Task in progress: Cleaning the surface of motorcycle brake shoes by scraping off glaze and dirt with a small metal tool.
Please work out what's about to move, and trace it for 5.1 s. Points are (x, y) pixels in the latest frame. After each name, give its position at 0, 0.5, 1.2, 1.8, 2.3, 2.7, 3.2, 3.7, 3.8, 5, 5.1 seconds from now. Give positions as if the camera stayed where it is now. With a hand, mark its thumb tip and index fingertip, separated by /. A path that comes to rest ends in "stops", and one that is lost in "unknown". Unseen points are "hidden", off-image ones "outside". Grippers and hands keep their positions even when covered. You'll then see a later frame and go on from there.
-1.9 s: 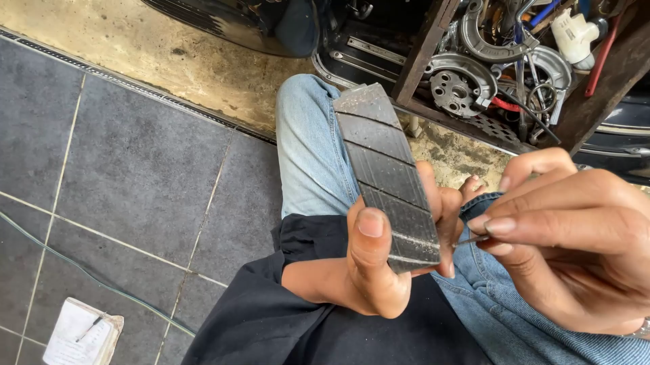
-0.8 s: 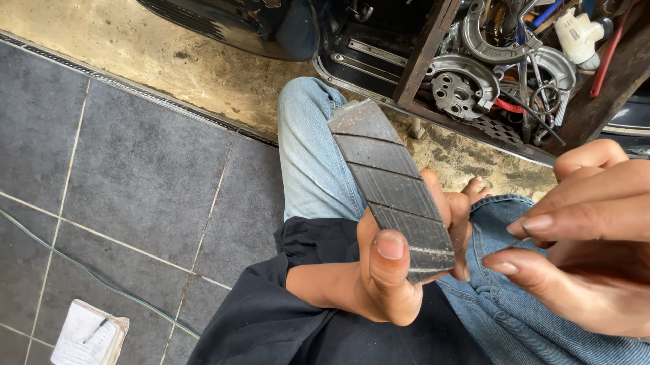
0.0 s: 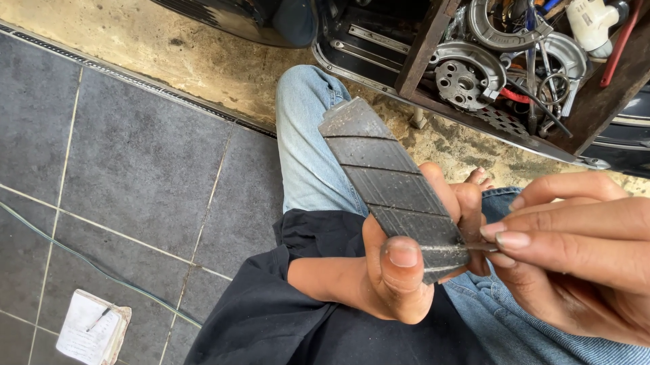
grooved curved brake shoe: (392, 189) (392, 186) (390, 181) (392, 175) (383, 187) (366, 199) (371, 184) (391, 160) (392, 160) (391, 204) (391, 204)
small metal scraper blade: (482, 246) (488, 245) (489, 245) (488, 238) (486, 248) (473, 251) (468, 250) (454, 242) (454, 243) (560, 226) (559, 232)
left hand: (407, 239)/(448, 233) (412, 236)/(455, 223) (419, 234)/(449, 215) (427, 228)/(457, 216) (396, 240)/(431, 237) (398, 243)/(411, 232) (399, 243)/(429, 208) (407, 221)/(451, 192) (409, 223)/(452, 192) (361, 239)/(425, 260) (355, 232)/(419, 253)
right hand: (492, 252)/(509, 238) (489, 247)/(514, 240) (486, 264)/(519, 254) (486, 243)/(517, 247) (481, 255)/(505, 250) (459, 241)/(491, 253) (481, 270)/(480, 257) (465, 272)/(474, 253) (467, 274)/(473, 254) (563, 214)/(602, 205) (555, 215)/(590, 208)

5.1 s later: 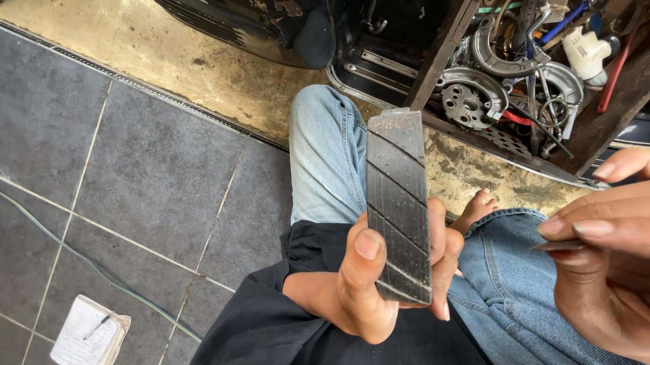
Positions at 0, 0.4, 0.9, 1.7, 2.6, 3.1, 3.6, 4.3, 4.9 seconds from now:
grooved curved brake shoe: (398, 207) (407, 204) (431, 193) (468, 207) (435, 194) (443, 203) (419, 196) (399, 246) (468, 261)
small metal scraper blade: (560, 245) (537, 237) (490, 271) hidden hidden hidden hidden (524, 266) (565, 296)
left hand: (365, 230)/(423, 254) (384, 235)/(433, 252) (393, 217)/(469, 233) (435, 211)/(452, 267) (406, 184)/(467, 226) (413, 198)/(469, 234) (389, 194)/(448, 207) (477, 238)/(455, 215) (416, 340)/(466, 240)
right hand: (556, 229)/(588, 223) (531, 234)/(566, 218) (506, 258)/(512, 276) (498, 238)/(472, 243) (485, 259)/(457, 239) unknown

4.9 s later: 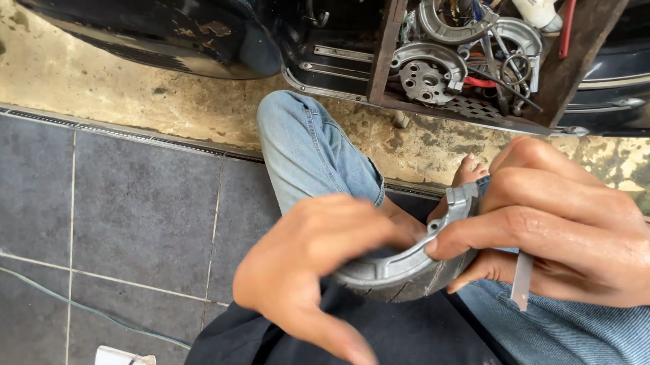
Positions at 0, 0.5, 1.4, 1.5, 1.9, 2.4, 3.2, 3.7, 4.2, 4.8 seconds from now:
grooved curved brake shoe: (421, 266) (451, 283) (455, 251) (456, 251) (448, 226) (440, 203) (451, 207) (445, 204) stops
small metal scraper blade: (522, 280) (572, 298) hidden hidden hidden hidden hidden (450, 197) hidden hidden
left hand: outside/(414, 245) (440, 332)/(429, 281) (458, 291)/(446, 246) (457, 290)/(435, 260) (477, 313)/(435, 252) (458, 249)/(421, 252) (474, 248)/(431, 252) (467, 247)/(432, 244) (467, 250)/(433, 248) (462, 244)/(432, 239)
right hand: (459, 285)/(442, 249) (480, 323)/(466, 260) (473, 246)/(482, 226) (467, 243)/(474, 225) (470, 195)/(451, 205) (468, 211)/(454, 207) (480, 189)/(470, 184) (466, 186)/(472, 176) (463, 194)/(481, 173) (473, 175)/(493, 167)

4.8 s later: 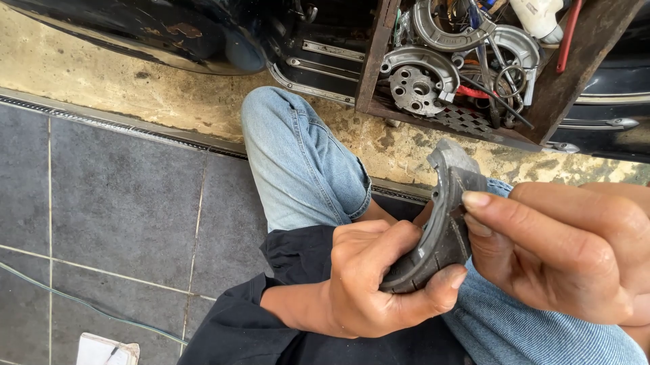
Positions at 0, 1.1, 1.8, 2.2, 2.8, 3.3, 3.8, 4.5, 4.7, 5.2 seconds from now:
grooved curved brake shoe: (446, 223) (440, 223) (436, 213) (430, 207) (402, 199) (401, 201) (416, 213) (415, 211) (414, 208) (368, 205)
small metal scraper blade: hidden hidden hidden hidden (430, 231) (428, 234) (430, 234) (433, 234) (428, 228) (419, 216)
left hand: (461, 269)/(430, 259) (457, 269)/(419, 266) (448, 255)/(409, 261) (442, 252)/(408, 250) (421, 248)/(399, 246) (419, 255)/(397, 252) (441, 282)/(392, 272) (436, 270)/(404, 263) (432, 269)/(407, 265) (386, 291)/(379, 269)
right hand: (479, 195)/(501, 190) (470, 190)/(485, 192) (476, 180)/(480, 176) (468, 192)/(476, 191) (429, 225)/(448, 215) (434, 222)/(449, 216) (446, 233)/(474, 225) (438, 231)/(452, 221) (443, 217)/(464, 217) (439, 213)/(441, 213)

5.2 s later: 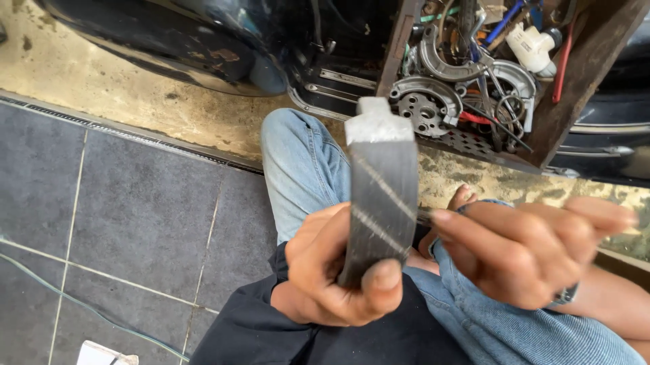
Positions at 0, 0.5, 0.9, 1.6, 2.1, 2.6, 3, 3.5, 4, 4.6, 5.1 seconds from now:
grooved curved brake shoe: (382, 193) (437, 223) (445, 233) (443, 203) (440, 208) (440, 215) (445, 224) (444, 221) (434, 196) (423, 192) (416, 193)
small metal scraper blade: (425, 216) (522, 192) (528, 189) (501, 240) (496, 247) (495, 257) (500, 265) (495, 256) (469, 212) (477, 238) (465, 245)
left hand: (396, 260)/(388, 252) (434, 290)/(411, 280) (447, 301)/(421, 289) (479, 275)/(484, 185) (481, 278)/(467, 188) (488, 279)/(460, 200) (494, 286)/(468, 211) (489, 280)/(455, 191) (468, 249)/(436, 197) (446, 267)/(450, 211) (455, 262)/(441, 217)
right hand: (442, 214)/(445, 213) (509, 180)/(533, 168) (514, 181)/(535, 170) (494, 250)/(515, 215) (485, 262)/(522, 230) (493, 265)/(514, 259) (499, 285)/(527, 268) (497, 274)/(516, 260) (472, 228)/(480, 198) (469, 246)/(484, 216) (457, 266)/(490, 256)

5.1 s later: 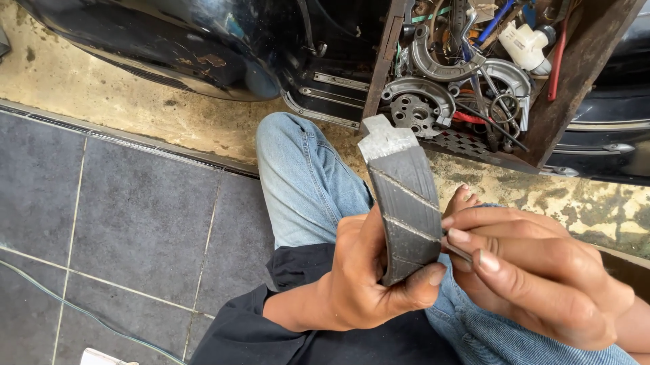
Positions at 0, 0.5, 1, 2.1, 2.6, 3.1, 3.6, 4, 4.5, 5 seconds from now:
grooved curved brake shoe: (405, 199) (406, 193) (403, 200) (438, 219) (442, 222) (454, 228) (462, 246) (447, 254) (441, 226) (434, 226)
small metal scraper blade: (458, 251) (460, 242) (461, 244) (463, 245) (491, 251) (498, 248) (504, 269) (493, 268) (455, 266) (451, 276)
left hand: (445, 269)/(431, 223) (439, 262)/(429, 217) (444, 262)/(429, 211) (475, 276)/(442, 199) (467, 298)/(461, 265) (472, 301)/(467, 249) (464, 309)/(442, 271) (462, 339)/(456, 272) (428, 252)/(456, 253) (411, 259)/(440, 244)
right hand: (451, 272)/(481, 262) (463, 273)/(482, 257) (464, 277)/(475, 257) (477, 267)/(486, 245) (502, 276)/(507, 236) (506, 269)/(523, 228) (507, 290)/(510, 248) (492, 292)/(491, 253) (466, 282)/(459, 263) (445, 299)/(455, 279)

